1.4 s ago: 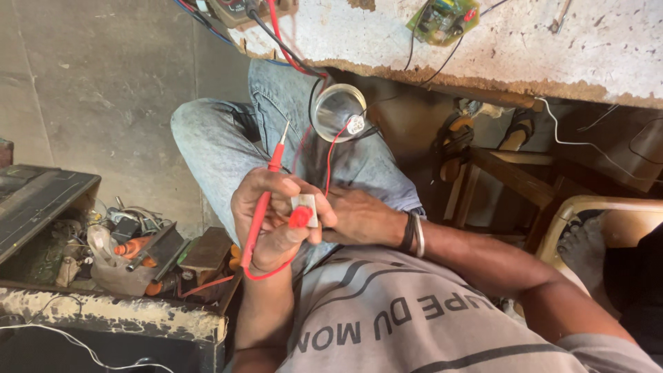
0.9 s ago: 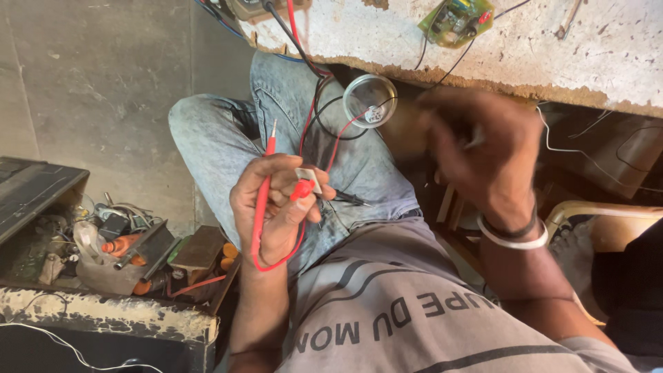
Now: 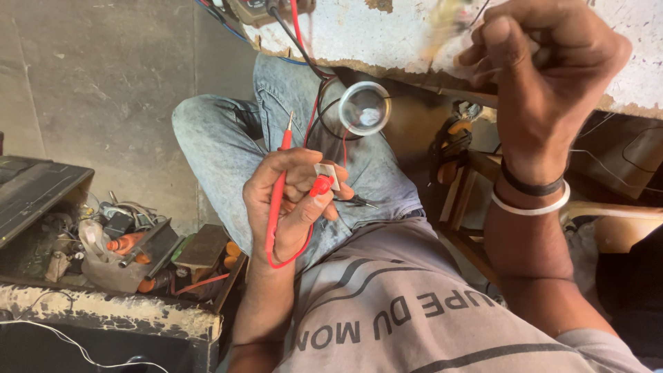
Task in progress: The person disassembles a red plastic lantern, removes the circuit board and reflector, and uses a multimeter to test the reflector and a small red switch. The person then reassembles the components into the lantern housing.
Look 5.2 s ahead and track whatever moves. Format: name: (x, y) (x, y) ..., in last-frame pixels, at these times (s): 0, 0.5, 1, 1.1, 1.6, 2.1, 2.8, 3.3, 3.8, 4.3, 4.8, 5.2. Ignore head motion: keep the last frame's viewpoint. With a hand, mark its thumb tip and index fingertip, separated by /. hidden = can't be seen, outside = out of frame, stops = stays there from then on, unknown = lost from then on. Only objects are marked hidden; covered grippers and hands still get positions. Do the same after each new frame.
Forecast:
red multimeter probe: (279, 184) (279, 185) (285, 182) (284, 185) (284, 183) (309, 181) (329, 173) (331, 183) (311, 152) (365, 168) (338, 200) (330, 207)
small red switch on board: (324, 180) (323, 179) (331, 173) (329, 175) (328, 171) (364, 163) (477, 127) (461, 165) (524, 94) outside outside hidden
silver cone reflector: (365, 109) (363, 111) (358, 104) (362, 113) (354, 103) (342, 113) (386, 139) (383, 142) (372, 138) (405, 126) (397, 139) (399, 139)
green circuit board: (445, 25) (416, 25) (417, 16) (409, 42) (449, 37) (414, 51) stops
left hand: (324, 191)/(313, 155) (324, 187)/(313, 154) (330, 185)/(321, 149) (330, 186)/(319, 150) (327, 188)/(317, 153) (371, 178)/(348, 134) (380, 159)/(367, 120) (393, 187)/(378, 142) (359, 133)/(336, 98) (404, 159)/(394, 131) (382, 170)/(385, 167) (392, 172)/(390, 166)
right hand: (497, 36)/(491, 26) (472, 34)/(488, 22) (438, 54)/(404, 40) (442, 54)/(415, 47) (565, 41)/(580, 28) (389, 183)/(397, 144) (488, 155)/(514, 84) (459, 203)/(493, 127) (548, 115)/(553, 68) (568, 21)/outside outside outside

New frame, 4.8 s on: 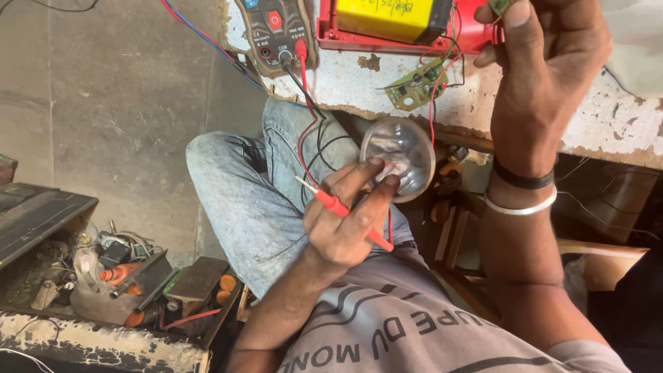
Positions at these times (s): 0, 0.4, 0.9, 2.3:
red multimeter probe: (342, 211) (335, 218) (337, 218) (344, 109)
small red switch on board: (500, 6) hidden hidden (467, 19)
silver cone reflector: (398, 159) (401, 158) (409, 154) (408, 44)
left hand: (383, 186)/(387, 182) (392, 188)/(393, 181) (393, 187)/(393, 179) (399, 99)/(400, 85)
right hand: (521, 10)/(511, 11) outside/(474, 10) outside/(490, 11) (466, 42)/(474, 5)

